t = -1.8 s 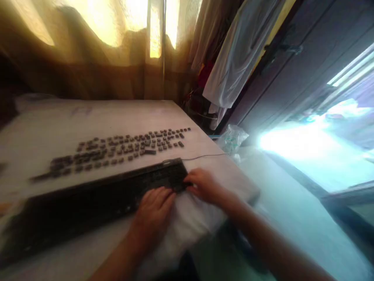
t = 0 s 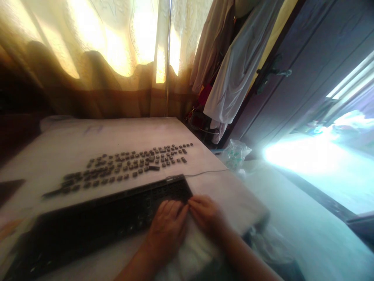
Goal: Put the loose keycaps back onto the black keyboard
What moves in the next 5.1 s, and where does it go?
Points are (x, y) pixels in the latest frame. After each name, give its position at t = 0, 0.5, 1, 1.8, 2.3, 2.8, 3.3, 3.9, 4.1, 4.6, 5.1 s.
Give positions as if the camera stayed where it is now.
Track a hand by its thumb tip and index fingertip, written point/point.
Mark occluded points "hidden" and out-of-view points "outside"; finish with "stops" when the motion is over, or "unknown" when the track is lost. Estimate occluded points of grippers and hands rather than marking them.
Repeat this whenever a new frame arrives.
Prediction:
black keyboard: (114, 215) (114, 215) (126, 216) (149, 205) stops
long black keycap: (51, 194) (51, 194) (51, 194) (51, 194) (51, 194) (53, 200) (70, 202) (76, 230) (76, 232) (72, 240) (71, 241)
left hand: (183, 219)/(190, 206) (122, 229)/(133, 216) (32, 256)/(41, 231) (66, 238)/(74, 220) (35, 206)/(45, 199) (45, 205)/(48, 203) (59, 209)/(60, 209) (72, 238)/(74, 228) (67, 243)/(72, 232) (58, 242)/(59, 241) (62, 246)/(58, 250)
right hand: (194, 206)/(186, 202) (194, 207)/(187, 203) (196, 204)/(191, 199) (205, 192)/(204, 187) (175, 169)/(175, 165) (162, 177)/(161, 173) (149, 186)/(145, 184) (87, 230)/(82, 226) (85, 232)/(81, 231) (85, 240)/(78, 240) (85, 238)/(78, 242)

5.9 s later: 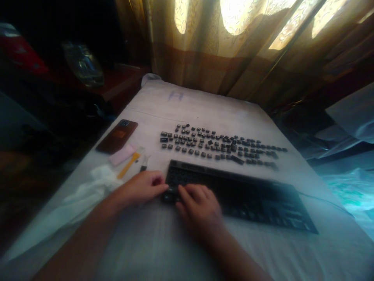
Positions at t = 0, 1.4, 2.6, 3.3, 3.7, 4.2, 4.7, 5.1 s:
small square black keycap: (164, 146) (164, 146) (163, 146) (199, 177) (201, 181) (201, 182) (199, 185) (187, 193)
left hand: (168, 187)/(160, 190) (167, 177)/(157, 184) (161, 151)/(162, 147) (189, 183)/(191, 177) (192, 184)/(191, 180) (193, 187)/(196, 181) (183, 175)/(181, 167) (173, 173)/(173, 162)
right hand: (181, 200)/(178, 188) (209, 186)/(201, 179) (215, 181)/(206, 175) (204, 186)/(198, 177) (206, 185)/(201, 183) (204, 186)/(200, 183) (201, 187)/(197, 183) (191, 196)/(186, 190)

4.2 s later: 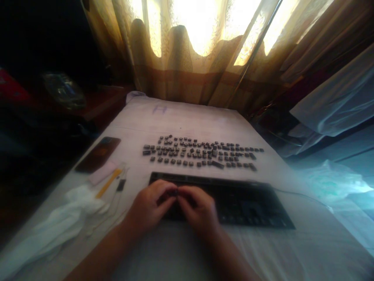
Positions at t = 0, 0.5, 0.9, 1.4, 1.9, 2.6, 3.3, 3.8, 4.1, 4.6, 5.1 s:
small square black keycap: (176, 192) (175, 195) (166, 204) (164, 205) (163, 204) hidden hidden hidden hidden hidden (166, 205)
left hand: (171, 198)/(175, 191) (161, 187)/(160, 179) (154, 185)/(154, 175) (162, 201)/(160, 174) (162, 203)/(162, 174) (160, 205)/(161, 177) (160, 204)/(162, 176) (159, 203)/(161, 177) (160, 203)/(161, 177) (160, 202)/(160, 175) (155, 200)/(157, 198)
right hand: (182, 195)/(177, 193) (179, 197)/(175, 193) (172, 208)/(167, 202) (169, 207)/(164, 202) (170, 204)/(162, 202) (168, 204)/(163, 205) (168, 204)/(163, 207) (167, 205)/(163, 208) (167, 204)/(163, 204) (170, 204)/(164, 201) (171, 207)/(167, 204)

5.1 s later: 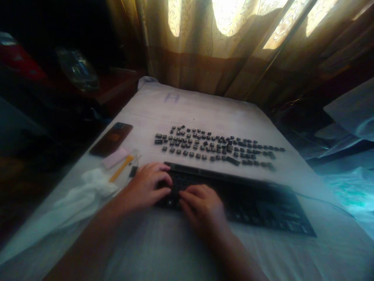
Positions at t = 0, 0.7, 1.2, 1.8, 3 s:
left hand: (167, 189)/(168, 187) (163, 184)/(165, 181) (162, 179)/(164, 177) (160, 174)/(163, 173) (159, 165)/(159, 166)
right hand: (183, 198)/(178, 194) (178, 197)/(174, 197) (177, 196)/(174, 199) (179, 193)/(174, 191) (258, 183)/(248, 181)

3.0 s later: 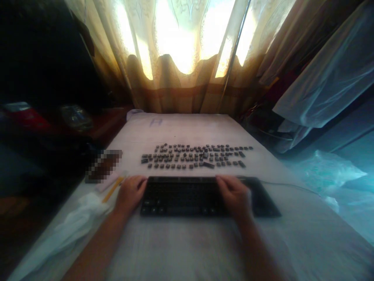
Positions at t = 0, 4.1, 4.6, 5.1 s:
left hand: (146, 181)/(147, 182) (126, 150)/(119, 152) (140, 164)/(143, 161) (148, 168)/(150, 165)

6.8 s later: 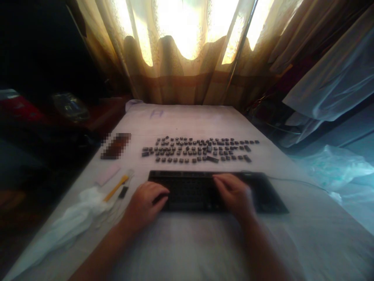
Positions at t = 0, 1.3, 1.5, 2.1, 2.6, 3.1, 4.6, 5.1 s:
left hand: (165, 196)/(167, 194) (148, 172)/(152, 170) stops
right hand: (217, 178)/(211, 179) (171, 196)/(169, 193) (172, 197)/(170, 195) (170, 200)/(169, 197) (170, 201)/(167, 195) (170, 200)/(167, 203) (169, 204)/(165, 203) (168, 200)/(166, 201)

